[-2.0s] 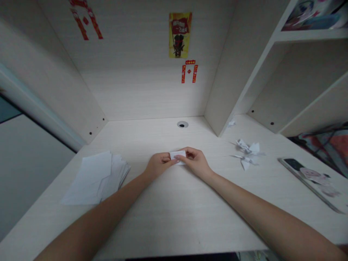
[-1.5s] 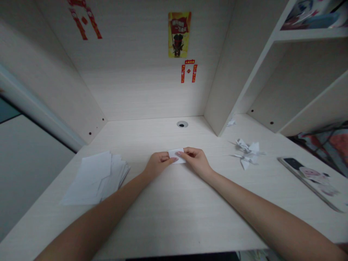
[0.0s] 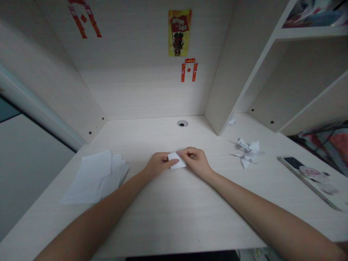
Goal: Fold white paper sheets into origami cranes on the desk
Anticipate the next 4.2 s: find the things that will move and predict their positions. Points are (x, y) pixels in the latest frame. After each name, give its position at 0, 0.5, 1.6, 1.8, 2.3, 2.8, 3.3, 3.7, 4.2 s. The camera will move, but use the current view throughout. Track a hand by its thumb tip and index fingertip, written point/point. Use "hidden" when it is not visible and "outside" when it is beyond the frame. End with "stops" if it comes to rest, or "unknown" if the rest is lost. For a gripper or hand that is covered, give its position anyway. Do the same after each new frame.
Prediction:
small folded white paper square: (177, 160) (179, 154) (180, 155) (180, 155) (176, 149) (176, 149) (182, 156) (183, 161) (181, 160)
left hand: (178, 161)/(178, 163) (178, 160)/(178, 166) (178, 160)/(178, 169) (179, 160)/(178, 169) (176, 156)/(177, 163) (175, 154)/(176, 158) (178, 163)/(177, 169) (180, 164)/(178, 172) (176, 157)/(173, 168)

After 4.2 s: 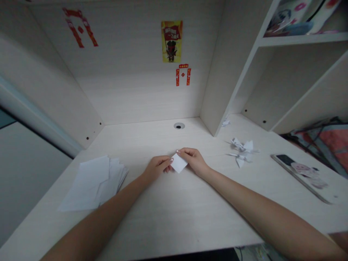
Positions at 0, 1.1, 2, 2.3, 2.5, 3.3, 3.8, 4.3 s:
small folded white paper square: (179, 162) (172, 151) (172, 152) (174, 153) (174, 154) (172, 150) (175, 152) (175, 152)
left hand: (173, 159)/(171, 170) (172, 156)/(173, 151) (173, 156)/(175, 156) (173, 158)/(176, 157) (173, 156)/(176, 156) (172, 156)/(172, 152) stops
right hand: (178, 152)/(177, 158) (177, 155)/(179, 152) (175, 160)/(174, 154) (176, 158)/(176, 159) stops

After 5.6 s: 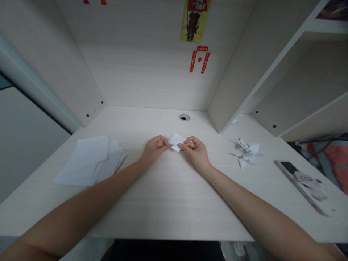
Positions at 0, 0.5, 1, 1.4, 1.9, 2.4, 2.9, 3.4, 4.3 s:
left hand: (172, 146)/(166, 147) (173, 147)/(167, 148) (173, 147)/(169, 145) (174, 147)/(175, 141) (173, 146)/(173, 140) (173, 146)/(173, 142) (173, 146)/(173, 142) (174, 147)/(172, 140) (173, 144)/(173, 151)
right hand: (180, 145)/(186, 145) (180, 146)/(189, 145) (179, 146)/(187, 145) (178, 148)/(181, 144) (178, 147)/(179, 147) (178, 147)/(180, 147) (178, 147)/(184, 148) (179, 147)/(185, 147) (180, 145)/(185, 145)

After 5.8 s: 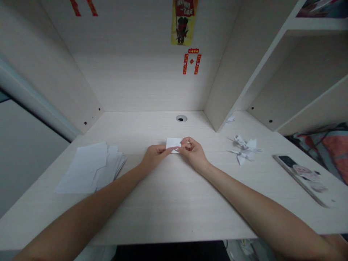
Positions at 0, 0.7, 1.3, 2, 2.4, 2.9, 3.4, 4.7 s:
right hand: (177, 149)/(182, 145) (180, 144)/(186, 142) (179, 146)/(188, 143) (184, 141)/(189, 142) (180, 147)/(178, 144) (176, 150)/(181, 142) (179, 147)/(172, 147) (173, 154)/(172, 151)

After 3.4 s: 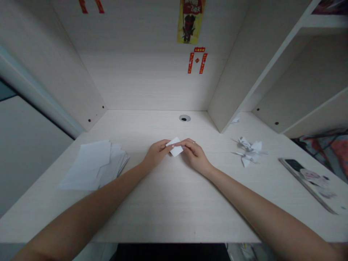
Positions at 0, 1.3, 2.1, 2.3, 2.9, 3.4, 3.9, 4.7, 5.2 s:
right hand: (183, 147)/(175, 146) (176, 153)/(175, 150) (178, 150)/(177, 146) (180, 148)/(178, 145) (180, 148)/(179, 146) (179, 149)/(179, 144) (181, 147)/(180, 144) (182, 146)/(180, 144) (178, 150)/(179, 144)

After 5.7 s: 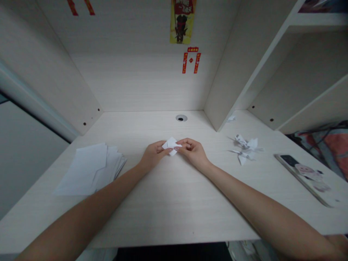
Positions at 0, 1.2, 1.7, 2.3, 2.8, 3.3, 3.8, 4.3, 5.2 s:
left hand: (173, 150)/(173, 146) (174, 152)/(174, 145) (172, 151)/(172, 144) (171, 149)/(168, 135) (172, 151)/(171, 147) (172, 149)/(171, 148) (172, 149)/(171, 141) stops

